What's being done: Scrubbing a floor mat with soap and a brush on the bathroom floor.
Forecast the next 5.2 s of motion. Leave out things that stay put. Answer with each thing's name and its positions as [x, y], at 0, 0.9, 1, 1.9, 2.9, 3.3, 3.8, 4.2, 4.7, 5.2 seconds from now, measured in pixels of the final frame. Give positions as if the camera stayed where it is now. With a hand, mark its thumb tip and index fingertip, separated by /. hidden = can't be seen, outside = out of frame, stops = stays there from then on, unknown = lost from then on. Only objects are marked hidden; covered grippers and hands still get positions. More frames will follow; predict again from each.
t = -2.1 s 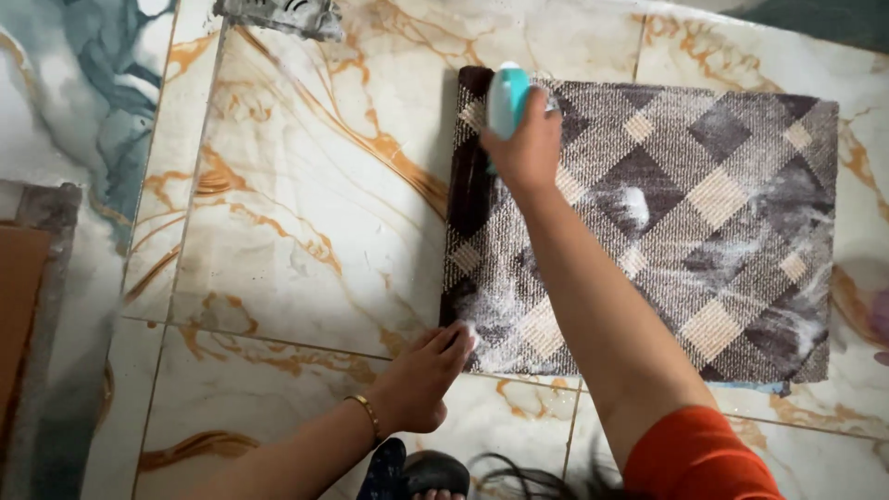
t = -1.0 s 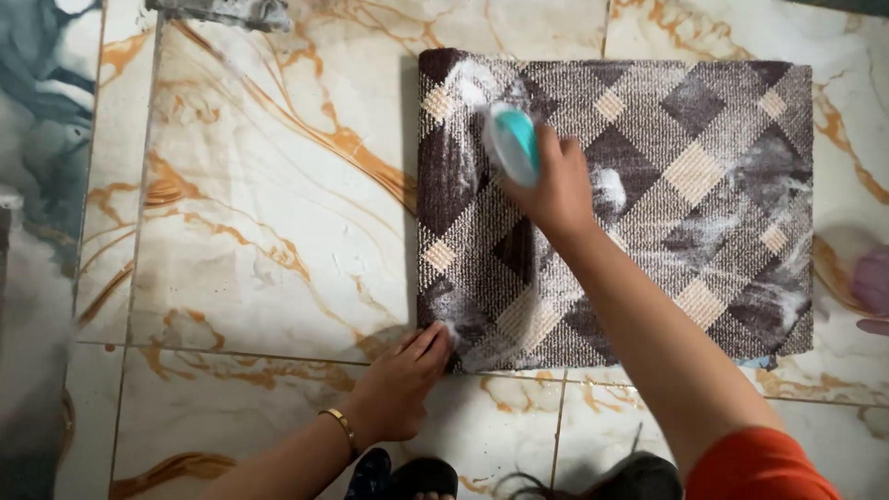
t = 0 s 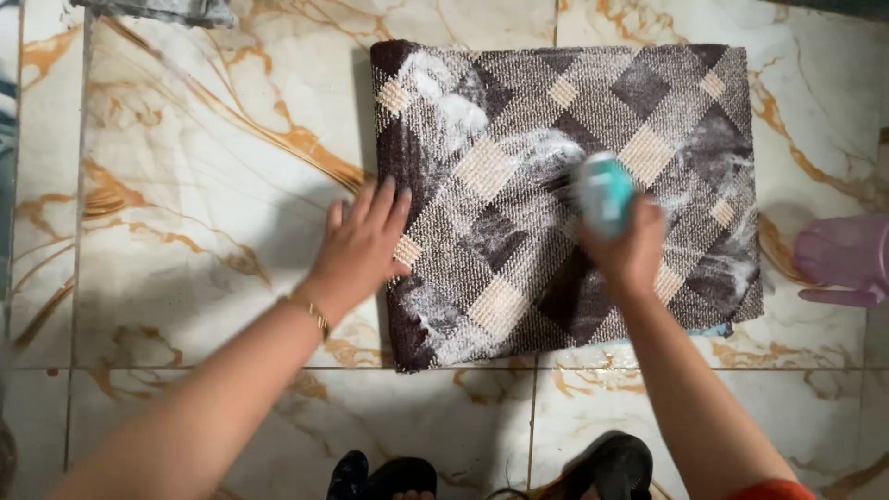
teal and white scrub brush: [606, 194] [504, 189] [571, 181] [487, 190] [580, 174] [693, 181] [704, 202] [565, 261] [592, 226] [601, 156]
left hand: [408, 270]/[408, 200] [391, 241]/[402, 157] [391, 229]/[401, 162] [368, 254]/[378, 162] [374, 214]/[386, 171] [372, 214]/[390, 165] [377, 264]/[396, 167] stops
right hand: [575, 220]/[597, 203] [519, 211]/[537, 166] [562, 211]/[581, 170] [543, 176]/[520, 150] [573, 201]/[594, 187] [647, 208]/[675, 195] [663, 233]/[688, 216] [581, 286]/[597, 245] [611, 248]/[639, 216] [621, 176]/[632, 151]

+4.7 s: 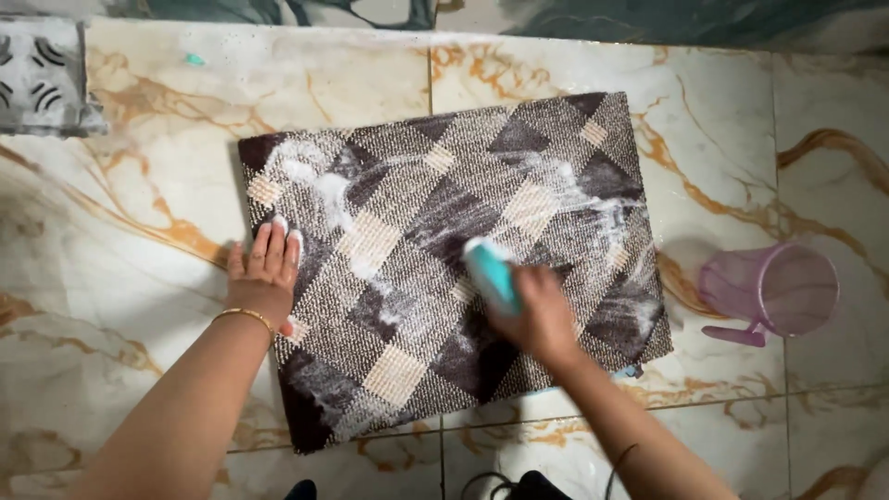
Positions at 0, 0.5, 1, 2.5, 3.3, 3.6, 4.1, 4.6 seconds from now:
teal and white scrub brush: [492, 275] [491, 207] [499, 150] [432, 334] [633, 308] [497, 364] [513, 378] [622, 291]
left hand: [286, 333]/[291, 236] [284, 331]/[289, 235] [272, 292]/[287, 240] [281, 334]/[286, 241] [280, 329]/[277, 239] [270, 316]/[272, 243] [283, 326]/[279, 251] [278, 305]/[276, 250]
right hand: [512, 294]/[533, 262] [512, 225]/[520, 201] [511, 187]/[527, 144] [450, 368]/[461, 322] [605, 332]/[643, 311] [511, 396]/[525, 356] [522, 405]/[543, 358] [593, 320]/[632, 291]

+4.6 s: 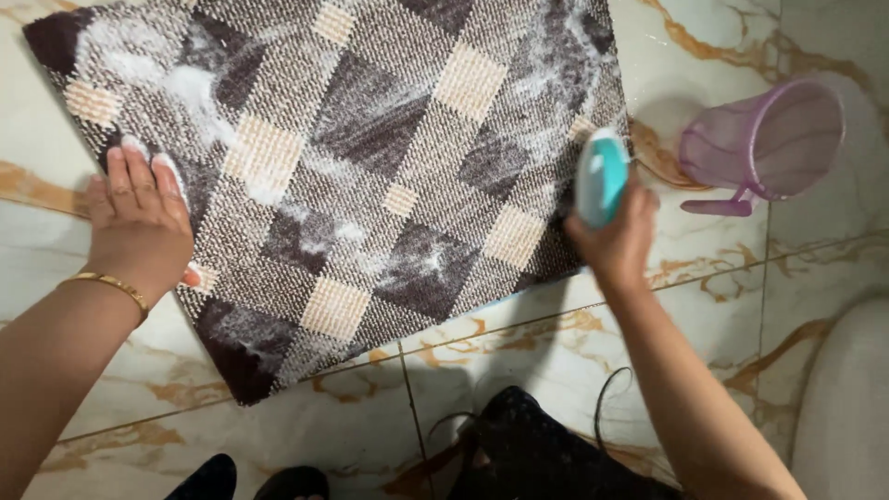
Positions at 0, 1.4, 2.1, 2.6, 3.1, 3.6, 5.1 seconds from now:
teal and white scrub brush: [601, 179] [654, 199] [666, 225] [660, 195] [663, 134] [590, 16] outside
left hand: [183, 233]/[156, 164] [200, 224]/[174, 160] [174, 220]/[160, 169] [189, 221]/[167, 172] [206, 234]/[184, 179] [237, 268]/[183, 171] [209, 262]/[157, 154]
right hand: [567, 219]/[614, 177] [621, 224]/[680, 195] [628, 231]/[693, 218] [623, 206]/[686, 191] [629, 150]/[683, 133] [563, 60]/[624, 4] [483, 8]/outside

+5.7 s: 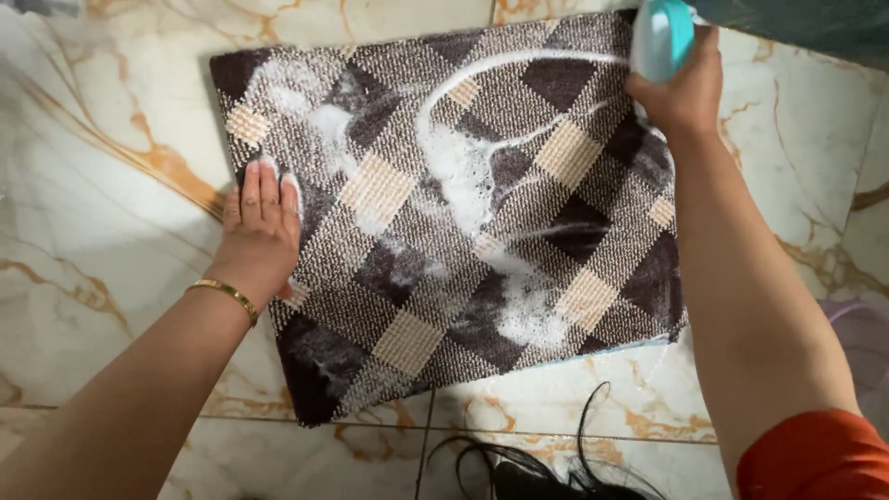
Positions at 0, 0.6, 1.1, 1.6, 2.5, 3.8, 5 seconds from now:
teal and white scrub brush: [663, 37] [478, 64] [482, 122] [622, 46] [415, 133] [415, 223] [621, 197]
left hand: [282, 235]/[283, 181] [252, 281]/[251, 173] [253, 283]/[251, 177] [263, 286]/[258, 182] [245, 292]/[247, 176] [252, 285]/[251, 174] [254, 278]/[246, 162]
right hand: [635, 80]/[690, 23] [485, 120]/[496, 36] [496, 181]/[495, 95] [602, 89]/[641, 25] [441, 179]/[409, 104] [452, 230]/[459, 199] [588, 241]/[620, 217]

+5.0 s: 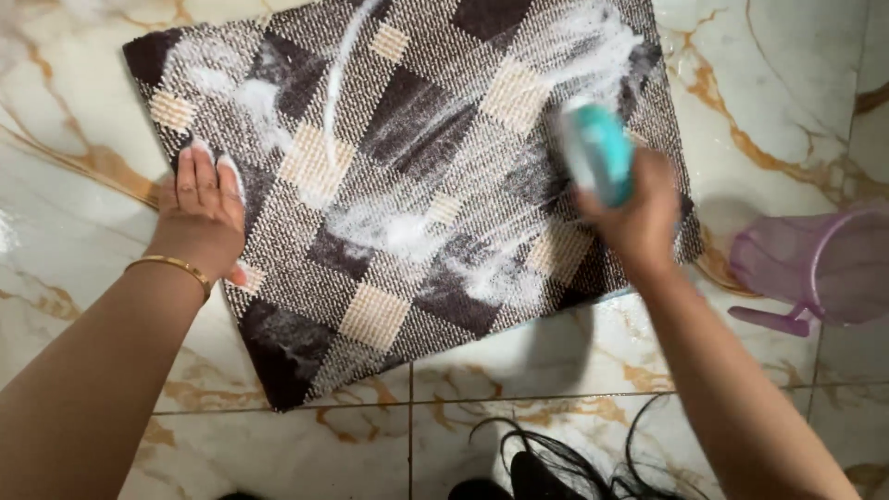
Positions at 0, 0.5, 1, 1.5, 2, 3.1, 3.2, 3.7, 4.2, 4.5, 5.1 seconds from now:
teal and white scrub brush: [594, 150] [567, 207] [538, 254] [480, 282] [578, 252] [512, 119] [568, 60] [609, 15] [628, 13] [323, 122] [330, 162]
left hand: [243, 277]/[219, 164] [235, 277]/[215, 165] [227, 267]/[208, 165] [216, 225]/[211, 169] [218, 244]/[203, 163] [231, 256]/[218, 168] [235, 265]/[216, 170] [231, 265]/[219, 176] [220, 231]/[217, 177] [223, 238]/[221, 178] [232, 231]/[226, 180]
right hand: [567, 201]/[595, 170] [564, 252]/[594, 215] [562, 276]/[572, 253] [506, 321]/[517, 274] [582, 291]/[612, 246] [534, 142]/[570, 92] [561, 107]/[600, 55] [572, 31]/outside [585, 39]/[643, 7] [360, 149]/[351, 97] [364, 193]/[357, 149]

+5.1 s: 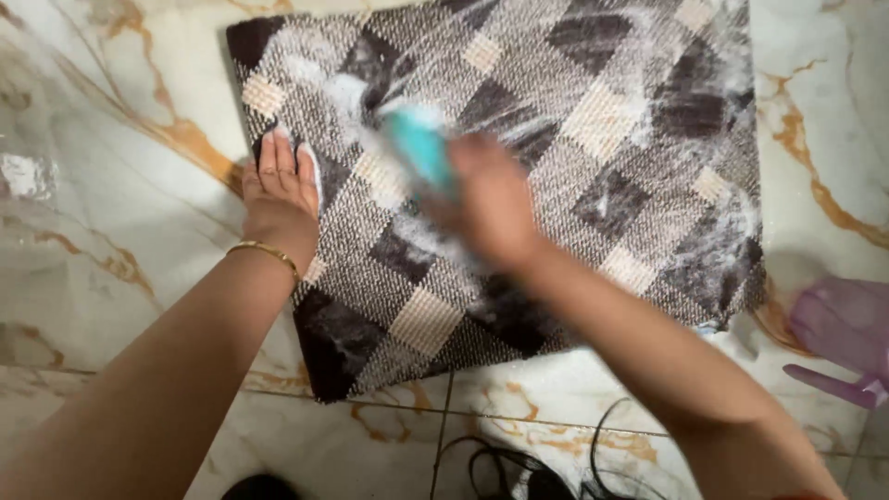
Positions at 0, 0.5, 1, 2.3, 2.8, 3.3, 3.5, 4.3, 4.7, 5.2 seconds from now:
teal and white scrub brush: [418, 150] [449, 221] [427, 262] [597, 152] [534, 222] [441, 328] [579, 217] [554, 213] [521, 165] [404, 296]
left hand: [298, 204]/[299, 152] [274, 231]/[296, 156] [282, 222]/[289, 149] [289, 226]/[291, 144] [292, 255]/[293, 143] [286, 254]/[287, 149] [286, 214]/[289, 144] [282, 210]/[290, 145] [283, 196]/[285, 142] [284, 192]/[284, 140]
right hand: [445, 184]/[450, 140] [481, 238]/[493, 208] [461, 281]/[468, 247] [588, 188]/[599, 175] [560, 256]/[570, 247] [479, 342]/[462, 322] [571, 261]/[597, 210] [540, 262]/[568, 205] [517, 219]/[530, 178] [440, 319]/[423, 281]

